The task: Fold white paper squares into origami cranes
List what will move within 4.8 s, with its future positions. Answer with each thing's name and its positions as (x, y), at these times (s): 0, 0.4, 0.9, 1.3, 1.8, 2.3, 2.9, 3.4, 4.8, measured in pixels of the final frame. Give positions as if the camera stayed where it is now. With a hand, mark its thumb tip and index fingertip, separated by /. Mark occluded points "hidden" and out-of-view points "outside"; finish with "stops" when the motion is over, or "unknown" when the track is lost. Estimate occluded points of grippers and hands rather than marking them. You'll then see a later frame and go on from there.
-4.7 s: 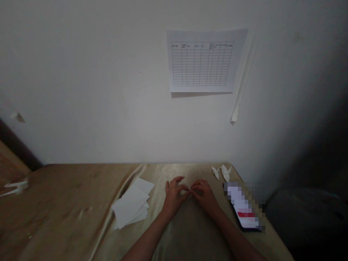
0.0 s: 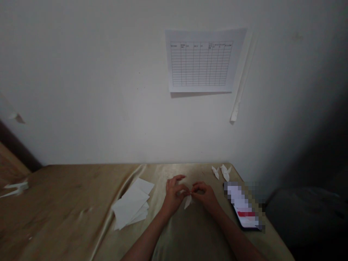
right hand: (192, 193)/(192, 193) (192, 191)/(191, 191) (191, 192)/(190, 193) (195, 189)/(191, 190) (191, 189)/(191, 186) (190, 189)/(192, 189) stops

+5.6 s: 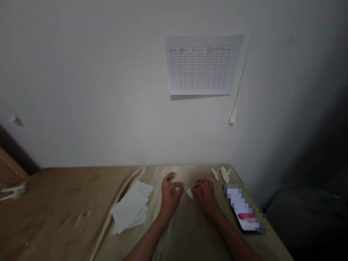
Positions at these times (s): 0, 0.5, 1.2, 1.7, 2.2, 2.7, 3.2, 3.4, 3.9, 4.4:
left hand: (182, 186)/(183, 187) (183, 187)/(184, 187) (186, 194)/(185, 194) (185, 194)/(185, 194) (186, 196)/(186, 195) (186, 195)/(185, 195) stops
right hand: (193, 189)/(194, 188) (194, 189)/(193, 190) (195, 195)/(195, 198) (193, 194)/(194, 196) (192, 194)/(192, 197) (192, 192)/(193, 197) (193, 193)/(194, 196) stops

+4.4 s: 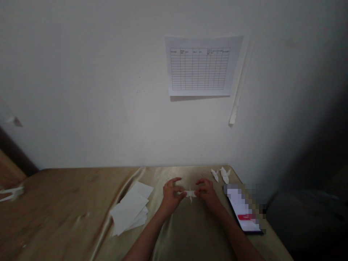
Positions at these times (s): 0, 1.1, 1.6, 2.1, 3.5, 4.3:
white origami crane: (191, 194) (189, 194) (189, 194) (191, 187) (218, 174) (220, 174)
left hand: (186, 194)/(185, 194) (184, 194)/(182, 193) (183, 194)/(181, 192) (182, 189)/(180, 182) (181, 191)/(179, 181) (181, 196)/(181, 185)
right hand: (195, 193)/(195, 195) (196, 193)/(196, 195) (197, 194)/(196, 193) (200, 191)/(196, 191) (215, 179)/(215, 181) (210, 182)/(209, 180)

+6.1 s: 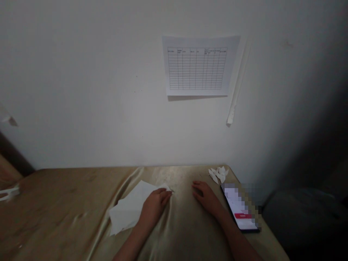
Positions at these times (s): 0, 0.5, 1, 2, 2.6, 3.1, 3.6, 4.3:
white paper square: (158, 195) (189, 194) (187, 194) (186, 194) (185, 193) (185, 193) (185, 194) (185, 189)
left hand: (170, 195)/(173, 194) (182, 194)/(188, 185) (183, 196)/(187, 185) (182, 196)/(183, 183) (187, 199)/(183, 184) (184, 208)/(180, 186) (183, 209)/(182, 191) (181, 197)/(182, 195)
right hand: (195, 193)/(192, 186) (197, 191)/(192, 184) (190, 196)/(185, 185) (196, 195)/(189, 185) (191, 198)/(190, 184) (191, 198)/(194, 182) (191, 206)/(188, 190) (194, 193)/(192, 193)

